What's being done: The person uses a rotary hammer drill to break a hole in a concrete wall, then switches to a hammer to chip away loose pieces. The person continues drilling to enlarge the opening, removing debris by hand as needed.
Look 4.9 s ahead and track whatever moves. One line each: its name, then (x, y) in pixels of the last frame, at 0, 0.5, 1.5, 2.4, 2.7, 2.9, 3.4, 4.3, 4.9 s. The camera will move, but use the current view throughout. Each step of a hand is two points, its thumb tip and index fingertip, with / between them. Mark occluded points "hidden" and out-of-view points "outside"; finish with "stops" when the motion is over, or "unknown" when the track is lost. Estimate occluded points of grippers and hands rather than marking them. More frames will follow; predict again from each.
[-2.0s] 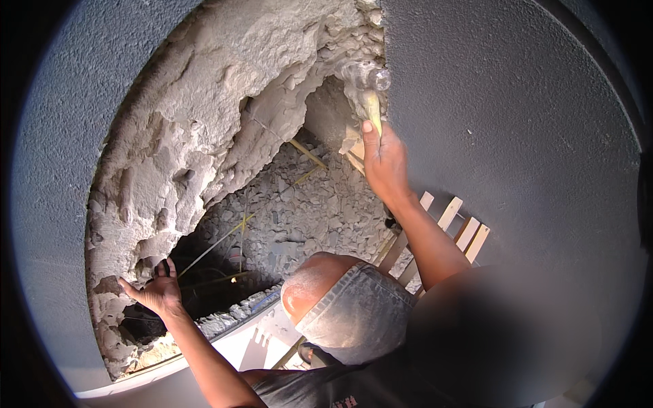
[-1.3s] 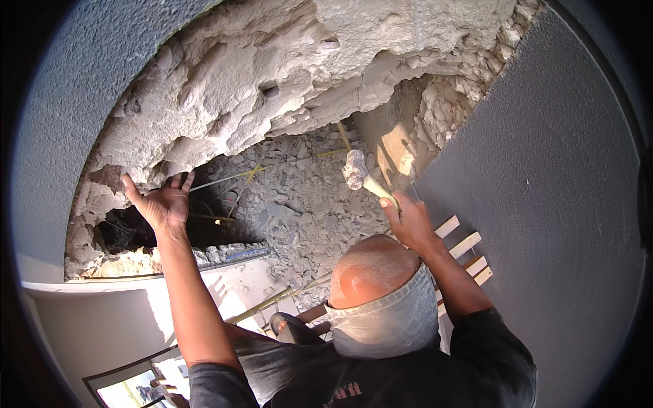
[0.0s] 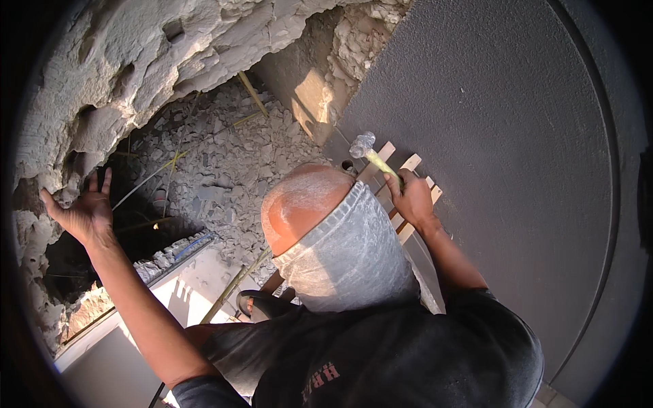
yellow-handled hammer: (384, 167) (390, 203) hidden hidden (401, 217) stops
gray rotary hammer drill: hidden hidden (236, 362) (254, 388) outside outside hidden hidden hidden
left hand: (44, 187)/(64, 173) (42, 189)/(62, 173) (199, 355)/(208, 365) (244, 381)/(243, 382) outside outside unknown
right hand: (385, 176)/(395, 179) (388, 211)/(397, 208) (362, 143)/(366, 132) (306, 125)/(306, 117) (255, 176)/(258, 163) (229, 280)/(223, 255) unknown

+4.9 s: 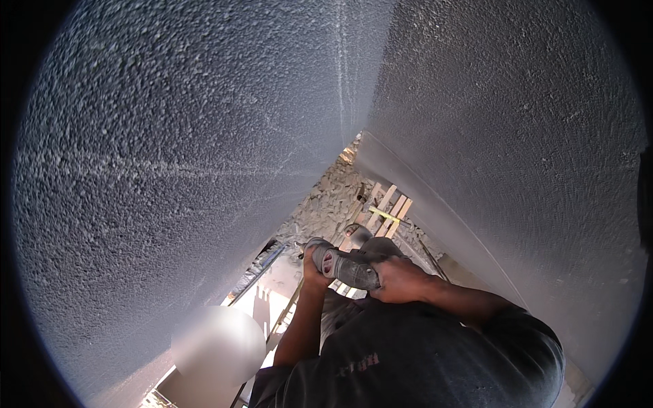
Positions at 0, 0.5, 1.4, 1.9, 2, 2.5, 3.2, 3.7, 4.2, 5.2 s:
gray rotary hammer drill: (332, 263) (348, 266) (362, 301) (367, 293) (367, 291) (360, 278) (347, 273) (363, 302) (366, 297) (366, 288)
left hand: (312, 245)/(325, 243) (329, 245)/(345, 242) (350, 271)/(364, 272) (358, 267)/(367, 268) (360, 267)/(368, 267) (354, 254)/(361, 255) (341, 245)/(348, 248) (357, 276)/(366, 276) (358, 274)/(364, 273) (361, 262)/(363, 261)
right hand: (375, 291)/(374, 275) (394, 325)/(392, 301) (401, 365)/(404, 353) (402, 350)/(403, 342) (402, 349)/(404, 342) (395, 335)/(396, 328) (379, 341)/(385, 323) (395, 365)/(398, 353) (387, 351)/(390, 348) (390, 342)/(394, 337)

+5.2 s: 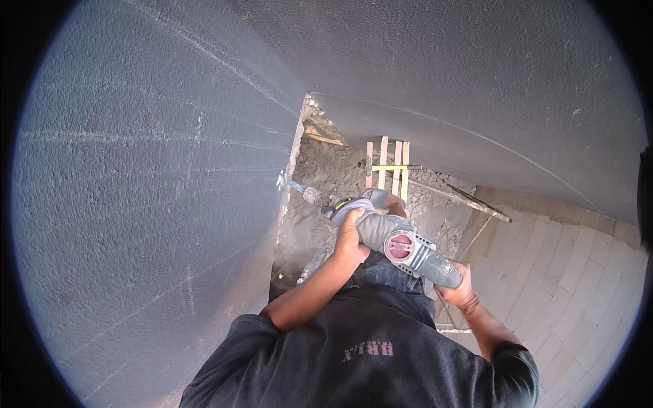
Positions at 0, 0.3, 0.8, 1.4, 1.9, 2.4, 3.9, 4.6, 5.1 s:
gray rotary hammer drill: (381, 234) (379, 236) (377, 235) (367, 228) (345, 223) (406, 236) (380, 235) (377, 242) (377, 235)
left hand: (361, 209)/(366, 209) (361, 212)/(367, 212) (359, 208)/(364, 209) (348, 203)/(356, 204) (330, 195)/(340, 198) (390, 208)/(391, 207) (368, 208)/(371, 209) stops
right hand: (436, 283)/(438, 276) (434, 285)/(437, 276) (433, 290)/(436, 279) (427, 287)/(431, 276) (408, 284)/(408, 269) (457, 299)/(455, 284) (431, 295)/(434, 286) (426, 305)/(431, 293) (432, 297)/(437, 288)

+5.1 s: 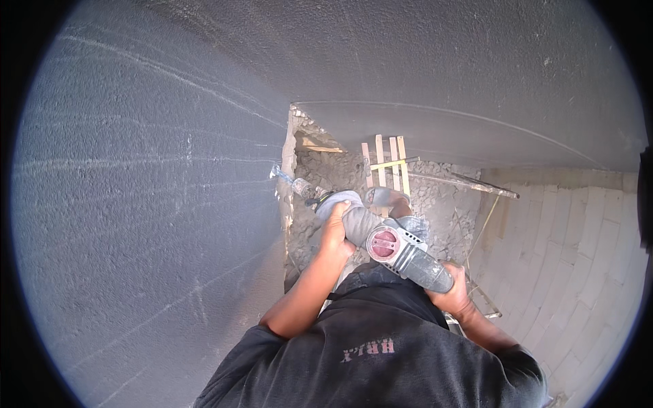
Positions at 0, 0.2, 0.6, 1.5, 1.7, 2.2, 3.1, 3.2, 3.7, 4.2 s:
gray rotary hammer drill: (364, 227) (364, 232) (366, 232) (377, 214) (385, 225) (396, 228) (348, 304) (348, 311) (336, 328) (329, 315)
left hand: (349, 201)/(355, 204) (348, 205)/(354, 208) (347, 200)/(354, 202) (358, 192)/(362, 193) (366, 201)/(368, 201) (373, 211)/(374, 209) (333, 309)/(336, 300) (336, 310)/(339, 300) (324, 323)/(329, 312) (316, 307)/(322, 294)
right hand: (427, 282)/(431, 273) (424, 286)/(429, 278) (424, 286)/(429, 276) (436, 263)/(434, 249) (444, 279)/(442, 265) (459, 269)/(458, 257) (383, 268)/(364, 267) (381, 284)/(365, 282) (377, 310)/(361, 302) (380, 303)/(365, 294)

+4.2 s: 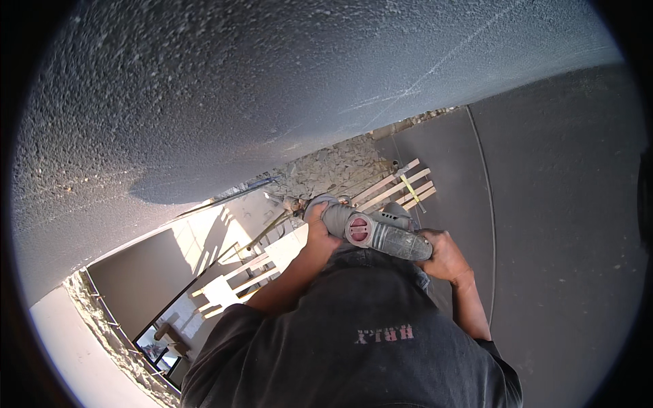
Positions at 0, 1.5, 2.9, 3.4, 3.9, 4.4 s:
gray rotary hammer drill: (343, 222) (458, 205) (461, 198) (459, 196) (467, 193) (445, 194)
left hand: (326, 202)/(339, 200) (470, 183)/(462, 185) (472, 177)/(460, 175) (468, 175)/(457, 173) (477, 173)/(467, 172) (456, 172)/(448, 170)
right hand: (419, 258)/(416, 243) (439, 277)/(444, 269) (441, 268)/(446, 260) (442, 267)/(447, 258) (449, 262)/(455, 255) (425, 255)/(433, 247)

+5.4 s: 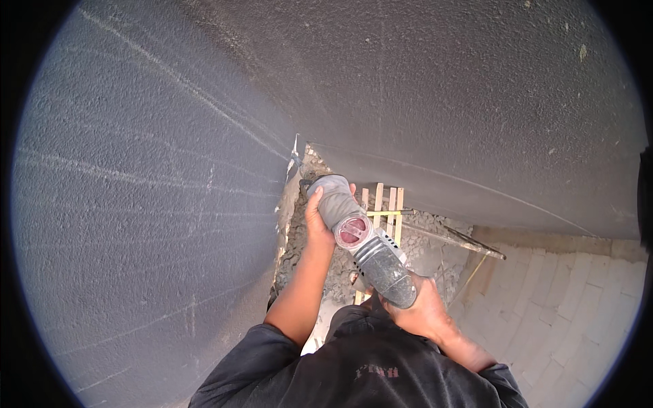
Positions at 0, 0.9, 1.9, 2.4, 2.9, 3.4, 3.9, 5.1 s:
gray rotary hammer drill: (343, 214) (376, 255) (361, 301) (355, 293) (359, 277) (363, 269) (364, 265) (382, 270)
left hand: (318, 188)/(336, 183) (360, 234)/(374, 236) (338, 272)/(352, 269) (336, 265)/(348, 263) (341, 251)/(352, 251) (345, 242)/(353, 242) (345, 236)/(355, 238) (359, 240)/(364, 238)
right hand: (383, 299)/(388, 278) (418, 316)/(418, 304) (409, 360)/(412, 348) (401, 355)/(402, 342) (407, 342)/(406, 332) (410, 335)/(410, 323) (412, 331)/(410, 320) (425, 332)/(424, 326)

